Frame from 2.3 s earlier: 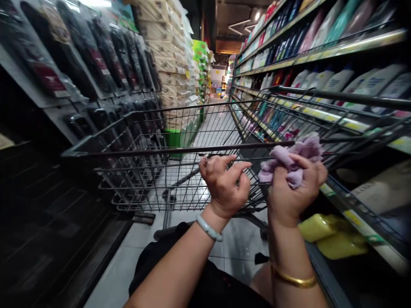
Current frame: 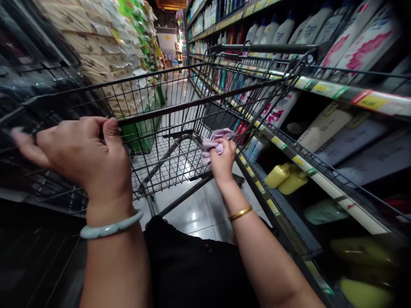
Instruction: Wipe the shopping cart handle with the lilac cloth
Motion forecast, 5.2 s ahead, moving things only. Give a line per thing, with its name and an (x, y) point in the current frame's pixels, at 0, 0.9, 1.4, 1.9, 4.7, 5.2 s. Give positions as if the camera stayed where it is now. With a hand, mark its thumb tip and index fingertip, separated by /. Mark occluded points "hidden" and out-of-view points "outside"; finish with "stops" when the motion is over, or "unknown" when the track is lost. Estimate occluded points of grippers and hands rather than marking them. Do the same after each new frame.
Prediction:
black wire shopping cart: (167, 133) (183, 134) (188, 132) (191, 130) (163, 127) hidden
lilac cloth: (217, 144) (229, 146) (211, 147) (215, 149) (215, 147) (233, 148)
left hand: (130, 130)/(125, 123) (192, 141)/(174, 117) unknown
right hand: (217, 149)/(215, 143) (224, 150)/(228, 144) (206, 151)/(211, 143) (209, 150)/(213, 146) (212, 150)/(213, 146) (230, 152)/(229, 149)

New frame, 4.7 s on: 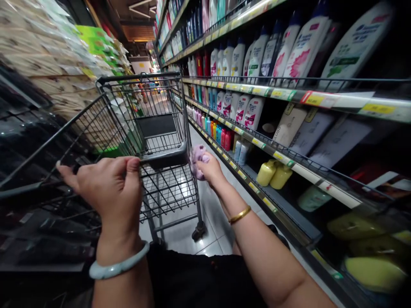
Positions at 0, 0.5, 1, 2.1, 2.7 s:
black wire shopping cart: (141, 154) hidden hidden (152, 146) (167, 142)
lilac cloth: (199, 160) (216, 157) (231, 142) (241, 141) (245, 137)
right hand: (196, 163)/(197, 160) (214, 161)/(213, 159) (228, 148)/(227, 143) (235, 146)/(238, 141) (238, 147)/(239, 142)

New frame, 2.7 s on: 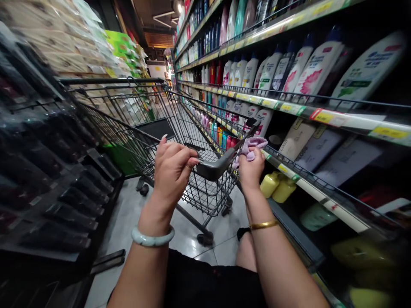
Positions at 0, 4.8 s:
black wire shopping cart: (180, 145) (161, 154)
left hand: (201, 157)/(199, 160) (196, 143)/(184, 146)

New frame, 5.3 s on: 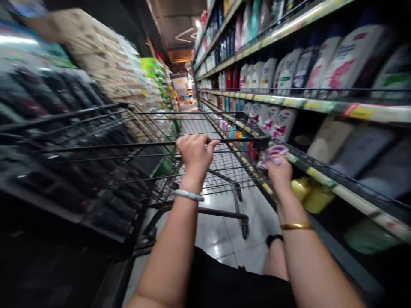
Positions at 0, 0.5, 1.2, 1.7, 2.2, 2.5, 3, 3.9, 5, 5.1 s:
black wire shopping cart: (180, 158) (179, 157) (174, 155) (169, 154) (165, 150) (170, 148) (183, 148) (185, 150) (180, 153) (180, 153)
lilac cloth: (273, 156) (269, 157) (239, 157) (227, 157) (227, 159) (232, 155) (225, 152) (229, 158) (192, 152) (201, 152)
left hand: (217, 140)/(209, 143) (222, 137)/(213, 144) (192, 134)/(188, 126) (148, 140)/(144, 147) (167, 132)/(161, 140) (184, 128)/(178, 133) (199, 127)/(193, 132) (179, 141)/(163, 148) unknown
right hand: (264, 161)/(265, 158) (261, 164)/(263, 157) (234, 165)/(236, 162) (224, 165)/(223, 160) (226, 165)/(226, 158) (230, 162)/(229, 155) (225, 161)/(223, 153) (228, 164)/(228, 157) (199, 163)/(198, 151) (202, 164)/(202, 154)

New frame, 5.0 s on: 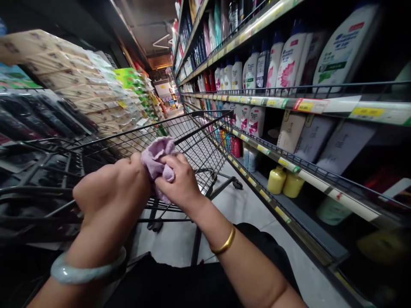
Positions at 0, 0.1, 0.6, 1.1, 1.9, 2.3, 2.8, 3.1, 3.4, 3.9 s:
black wire shopping cart: (144, 165) (143, 166) (139, 169) (138, 169) (136, 169) (136, 170) (140, 167) (144, 168) (144, 169) (129, 172)
lilac cloth: (159, 163) (170, 160) (183, 162) (176, 171) (165, 177) (187, 178) (185, 182) (169, 183) (186, 181) (173, 185)
right hand: (168, 172)/(165, 160) (173, 171)/(170, 163) (181, 173)/(180, 166) (175, 179)/(174, 172) (165, 185)/(163, 176) (186, 182)/(185, 175) (183, 186)/(181, 179) (171, 190)/(169, 182) (185, 182)/(185, 178) (173, 189)/(169, 184)

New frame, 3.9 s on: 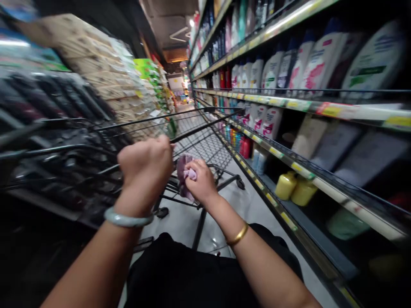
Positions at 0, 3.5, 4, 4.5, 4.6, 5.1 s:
black wire shopping cart: (151, 156) (169, 149) (170, 152) (175, 150) (175, 152) (148, 154)
lilac cloth: (186, 175) (210, 160) (221, 151) (239, 137) (246, 132) (209, 82)
left hand: (170, 146)/(161, 154) (130, 134)/(106, 138) (180, 123)/(147, 129) (203, 115)/(175, 117) (206, 114)/(176, 115) (191, 111)/(176, 113)
right hand: (186, 178)/(182, 173) (211, 161)/(212, 160) unknown

